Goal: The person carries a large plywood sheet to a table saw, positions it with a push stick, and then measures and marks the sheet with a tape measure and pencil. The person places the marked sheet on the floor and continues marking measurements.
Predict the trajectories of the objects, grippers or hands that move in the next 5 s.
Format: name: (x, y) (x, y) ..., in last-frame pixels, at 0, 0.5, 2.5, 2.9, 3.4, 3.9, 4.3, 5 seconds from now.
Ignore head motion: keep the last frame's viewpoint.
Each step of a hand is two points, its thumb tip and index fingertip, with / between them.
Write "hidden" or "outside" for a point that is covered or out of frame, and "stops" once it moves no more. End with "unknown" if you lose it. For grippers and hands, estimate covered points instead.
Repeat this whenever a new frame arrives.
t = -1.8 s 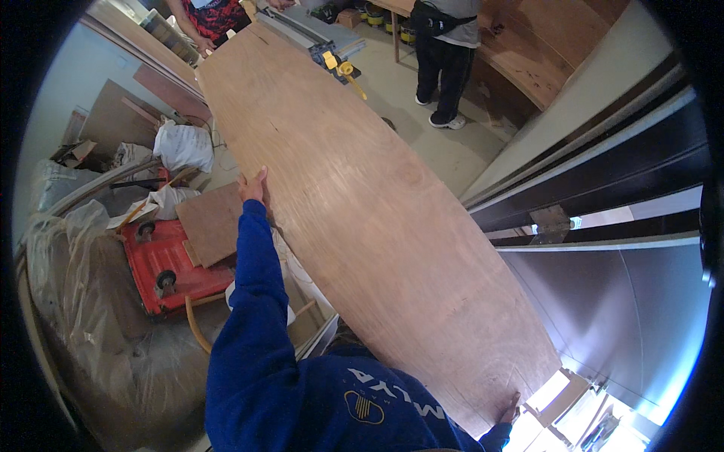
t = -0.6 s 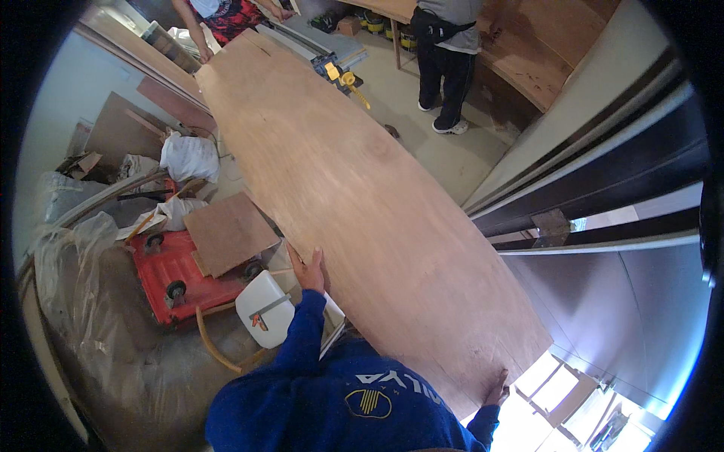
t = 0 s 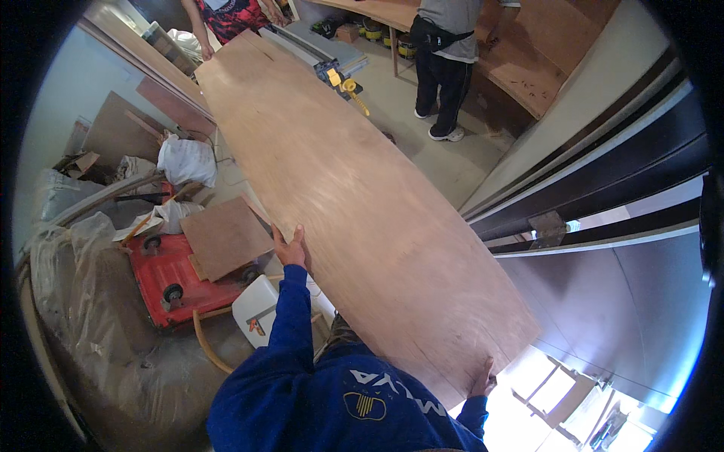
large plywood sheet: (339, 194) (329, 179) (307, 152) (305, 144) (299, 137) (290, 124) (282, 115) (273, 105)
left hand: (301, 227)/(273, 223) (287, 210)/(264, 206) (342, 286)/(325, 278) (333, 262)/(318, 257) (321, 251)/(308, 246) (309, 237)/(297, 231) (303, 225)/(292, 222) (283, 207)/(271, 208)
right hand: (490, 359)/(484, 374) (477, 346)/(474, 361) (435, 303)/(431, 309) (421, 285)/(418, 287) (412, 276)/(405, 279) (400, 262)/(393, 268) (386, 245)/(377, 252) (361, 226)/(353, 236)

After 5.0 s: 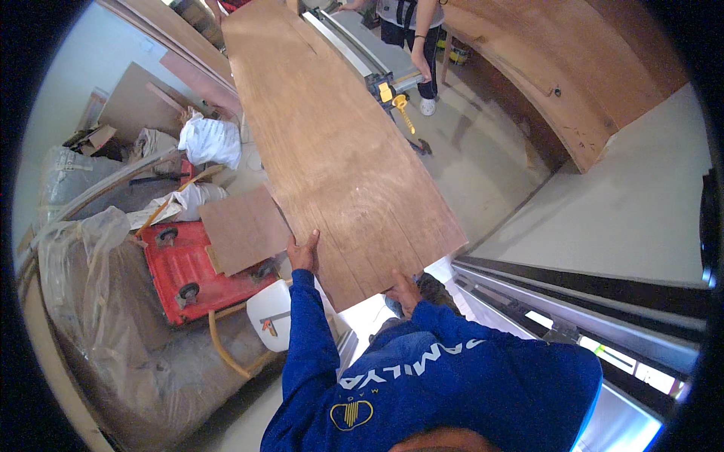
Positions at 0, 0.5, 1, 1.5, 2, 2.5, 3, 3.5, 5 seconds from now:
large plywood sheet: (315, 119) (317, 119) (307, 116) (309, 116) (313, 119) (314, 110) (308, 108) (307, 105) (303, 98)
yellow push stick: (406, 118) (406, 118) (406, 128) (428, 190) (468, 255) (469, 281) (461, 251) (454, 236) (426, 191)
left hand: (315, 235)/(302, 231) (324, 263)/(316, 262) (323, 275)/(309, 276) (324, 272)/(311, 272) (320, 249)/(313, 248) (315, 229)/(306, 232) (312, 219)/(306, 220) (304, 208)/(298, 210) (273, 170)/(277, 187)
right hand: (394, 270)/(383, 273) (469, 179)/(459, 193) (396, 133)/(402, 125) (441, 222)/(446, 222) (474, 290)/(480, 282) (487, 335)/(492, 322) (486, 302)/(491, 294) (481, 287)/(485, 281) (454, 241)/(461, 236)

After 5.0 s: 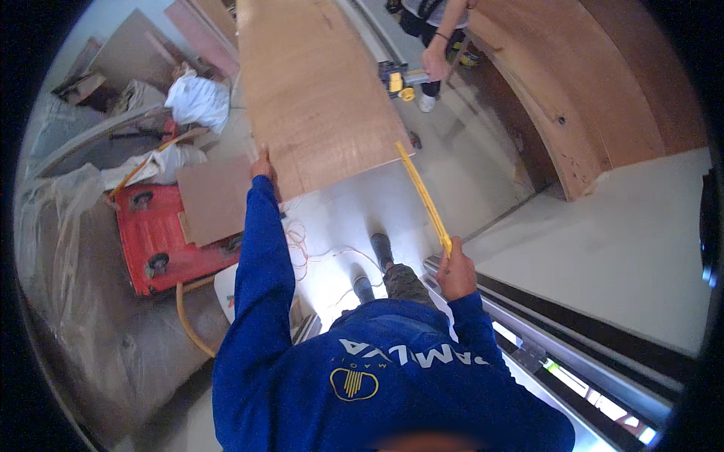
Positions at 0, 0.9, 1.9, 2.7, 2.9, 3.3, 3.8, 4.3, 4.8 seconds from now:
large plywood sheet: (308, 73) (302, 45) (298, 46) (299, 40) (298, 36) (294, 31) (291, 24) stops
yellow push stick: (425, 198) (409, 164) (394, 135) (381, 101) (380, 97) (381, 81) (379, 74) (371, 60) (364, 50)
left hand: (263, 144)/(263, 162) (279, 135)/(258, 129) (268, 114)/(248, 110) (265, 95)/(246, 92) (265, 90)/(245, 88) (265, 81)/(247, 80) (264, 77)/(244, 77) (263, 68)/(246, 69) (262, 59)/(244, 60)
right hand: (443, 251)/(450, 247) (424, 213)/(433, 210) (411, 186)/(418, 182) (399, 142)/(406, 140) (396, 136)/(404, 133) (397, 118)/(405, 115) (395, 107)/(403, 103) (387, 91)/(395, 87) (379, 80)/(387, 76)

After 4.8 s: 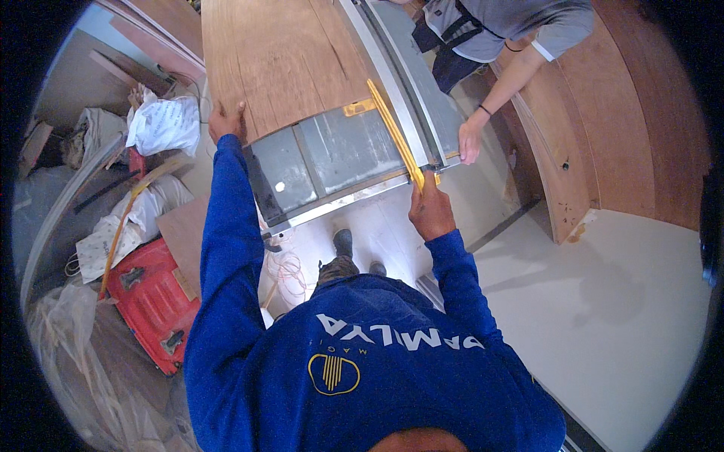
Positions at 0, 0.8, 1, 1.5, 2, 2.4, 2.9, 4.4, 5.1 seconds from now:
large plywood sheet: (276, 40) (270, 30) (269, 33) (270, 26) (268, 25) (263, 18) (259, 21) (267, 65) (292, 143)
yellow push stick: (396, 133) (391, 118) (390, 115) (388, 113) (386, 111) (386, 110) (388, 109) (421, 203) (422, 222)
left hand: (244, 104)/(217, 102) (235, 94)/(217, 103) (233, 94)/(216, 106) (232, 92)/(217, 105) (230, 91)/(214, 105) (234, 91)/(221, 99) (242, 92)/(225, 105) (264, 188)/(242, 193) (314, 293)/(291, 293)
right hand: (414, 189)/(424, 182) (411, 169)/(420, 165) (411, 167)/(419, 163) (410, 167)/(418, 161) (407, 165)/(416, 159) (409, 164)/(417, 158) (412, 162)/(421, 157) (428, 264)/(432, 257) (430, 276)/(439, 270)

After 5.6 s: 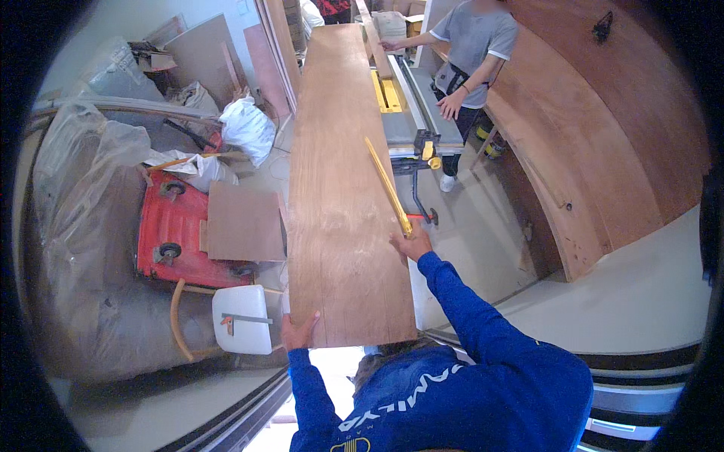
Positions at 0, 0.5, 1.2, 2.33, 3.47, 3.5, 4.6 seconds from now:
large plywood sheet: (342, 164) (330, 173) (324, 183) (345, 240) (352, 390) (352, 393) outside
yellow push stick: (388, 186) (374, 210) (372, 218) (400, 155) (360, 252) (358, 254) hidden
left hand: (317, 317)/(296, 316) (285, 348)/(269, 346) (261, 283)/(255, 298) (285, 272)/(295, 297) (294, 420)/(310, 429) (296, 423)/(311, 432) outside
right hand: (392, 237)/(407, 228) (368, 262)/(377, 252) (380, 267)/(379, 265) (386, 154)/(389, 163) (333, 258)/(335, 258) (332, 262)/(334, 262) (340, 448)/(345, 439)

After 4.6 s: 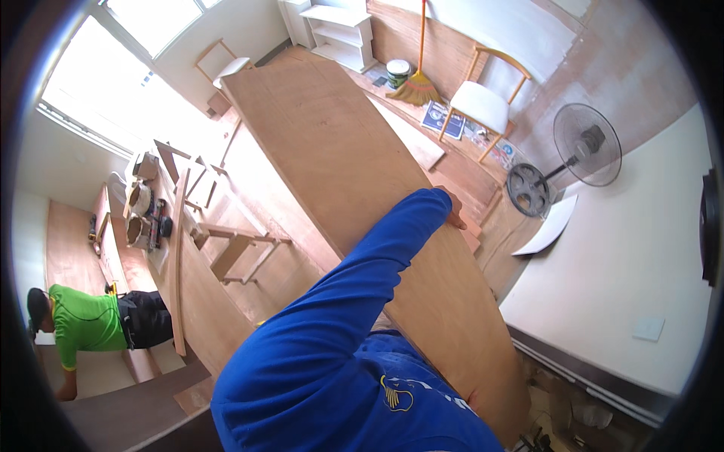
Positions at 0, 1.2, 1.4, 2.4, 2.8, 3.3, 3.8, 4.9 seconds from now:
large plywood sheet: (396, 226) (314, 107) (315, 98) (334, 114) (346, 117) stops
yellow push stick: hidden (326, 188) (323, 172) (334, 154) (338, 161) (350, 162) (325, 183) (346, 166)
left hand: (465, 228)/(447, 213) (341, 68)/(324, 68) (334, 58)/(317, 58) (329, 74)/(321, 74) (330, 86)/(331, 82) (273, 114)/(276, 115) (264, 102)/(257, 110) outside
right hand: (477, 388)/(470, 383) (342, 179)/(343, 184) (337, 163)/(337, 167) (339, 149)/(338, 151) (334, 155)/(334, 157) (334, 159)/(332, 161) (307, 188)/(301, 200) (332, 163)/(331, 179)

